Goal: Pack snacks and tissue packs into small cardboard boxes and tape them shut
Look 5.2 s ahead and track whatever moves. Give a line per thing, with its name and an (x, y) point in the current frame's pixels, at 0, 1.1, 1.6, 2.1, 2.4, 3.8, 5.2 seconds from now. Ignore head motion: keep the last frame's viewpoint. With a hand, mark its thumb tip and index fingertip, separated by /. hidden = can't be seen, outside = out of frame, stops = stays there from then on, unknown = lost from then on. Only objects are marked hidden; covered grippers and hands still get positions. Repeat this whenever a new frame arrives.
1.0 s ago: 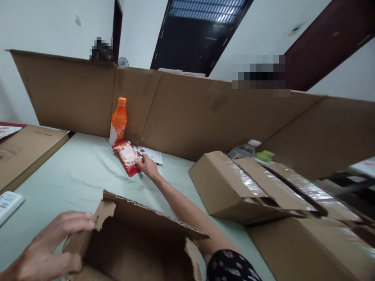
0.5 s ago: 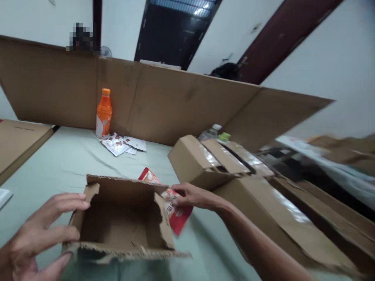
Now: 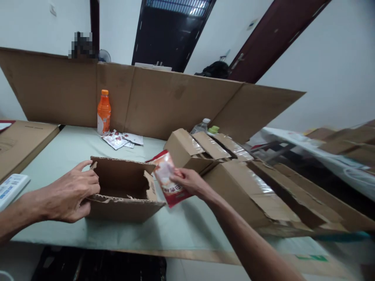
small torn-flap cardboard box: (123, 191) (125, 196) (126, 195) (127, 195) (128, 189) (122, 201) (127, 203)
small red snack packet: (170, 180) (110, 202) (127, 204) stops
white printed sachet: (115, 140) (115, 140) (115, 140) (128, 153) (137, 170) (121, 194) (121, 196)
white printed sachet: (134, 139) (134, 139) (134, 139) (134, 139) (134, 139) (134, 139) (141, 176)
left hand: (86, 200)/(88, 203) (92, 206)/(93, 208) unknown
right hand: (170, 177)/(179, 180) (127, 205)/(120, 211) (125, 148)/(123, 145) (140, 159)/(139, 160) (160, 198)/(155, 190) (125, 197)/(117, 195) (157, 181)/(150, 184)

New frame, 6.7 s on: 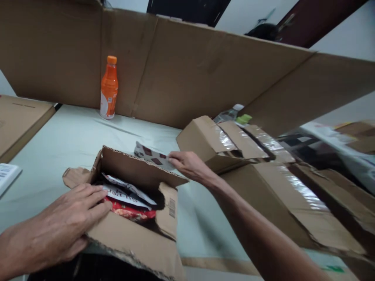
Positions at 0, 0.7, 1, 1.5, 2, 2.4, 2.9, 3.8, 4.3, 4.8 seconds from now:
small torn-flap cardboard box: (132, 207) (131, 209) (129, 208) (124, 203) (128, 199) (123, 198) (158, 201) (245, 194) (260, 198) (264, 219)
white printed sachet: (154, 157) (135, 171) (126, 178) (134, 176) stops
left hand: (75, 229)/(113, 211) (87, 229)/(106, 221) (88, 228)/(101, 226) (73, 219)/(79, 198) (92, 191)/(96, 166) (93, 189)/(104, 172) (128, 193)/(142, 171) (198, 219)/(201, 189) (216, 223)/(210, 190) (125, 205)/(123, 184)

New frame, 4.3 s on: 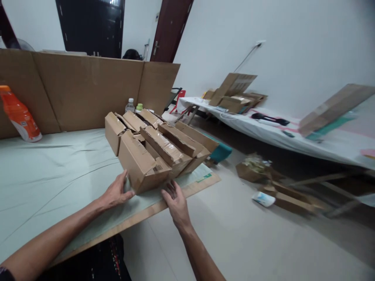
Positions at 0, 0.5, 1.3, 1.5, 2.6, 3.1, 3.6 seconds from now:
small torn-flap cardboard box: (142, 162) (139, 174) (139, 174) (139, 174) (139, 174) (132, 174) (31, 192)
left hand: (133, 194)/(128, 171) (60, 221)/(59, 202) (56, 231)/(57, 211) (57, 233)/(57, 212) (58, 238)/(58, 216) (52, 242)/(51, 218) outside
right hand: (163, 189)/(169, 179) (124, 218)/(123, 206) (125, 229)/(124, 210) (127, 233)/(125, 213) (131, 230)/(129, 217) (135, 174)/(142, 165) (58, 201)/(49, 206)

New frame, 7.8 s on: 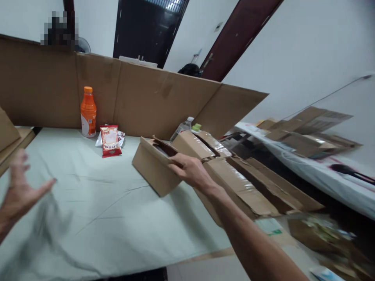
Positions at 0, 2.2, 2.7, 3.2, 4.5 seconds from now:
small taped cardboard box: (157, 165) (38, 132) stops
taped brown cardboard box: (192, 146) (193, 152) (184, 157) (174, 163) (167, 229)
right hand: (168, 165)/(164, 165) (198, 153)/(207, 155) unknown

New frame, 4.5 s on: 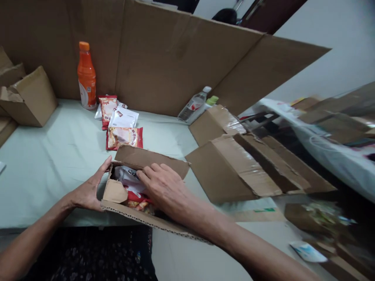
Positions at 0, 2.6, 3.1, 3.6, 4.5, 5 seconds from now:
taped brown cardboard box: (149, 191) hidden hidden hidden outside outside
medium cardboard box: (229, 170) (229, 170) (229, 170) (201, 181) (159, 201) (63, 170)
red-edged snack bag: (139, 202) (121, 119) stops
bunch of white sachets: (130, 178) (102, 115) stops
bunch of red and silver snack pouches: hidden hidden hidden (209, 164) (145, 201) (168, 129)
right hand: (146, 184)/(140, 182) (136, 137)/(138, 136) (208, 158)/(209, 151) (212, 180)/(206, 182) (167, 200)/(156, 205) (169, 125)/(167, 122)

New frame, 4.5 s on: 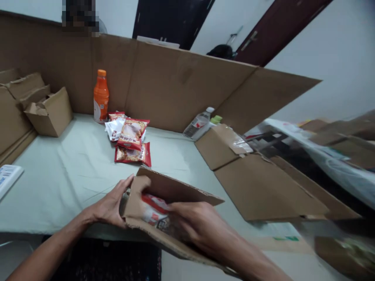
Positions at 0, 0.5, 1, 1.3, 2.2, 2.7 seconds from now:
medium cardboard box: (170, 215) (77, 175) (24, 142) (21, 143) hidden hidden
bunch of red and silver snack pouches: (156, 213) (179, 144) (152, 165) (139, 164) (103, 137) (111, 135)
left hand: (133, 230)/(132, 174) (48, 195)/(30, 160) (30, 161)/outside (33, 154)/outside (104, 154)/(102, 146) (113, 163)/(110, 142)
right hand: (179, 214)/(167, 218) (180, 140)/(177, 137) (158, 158)/(159, 160) (146, 158)/(148, 160) (171, 147)/(169, 143) (262, 181)/(258, 183)

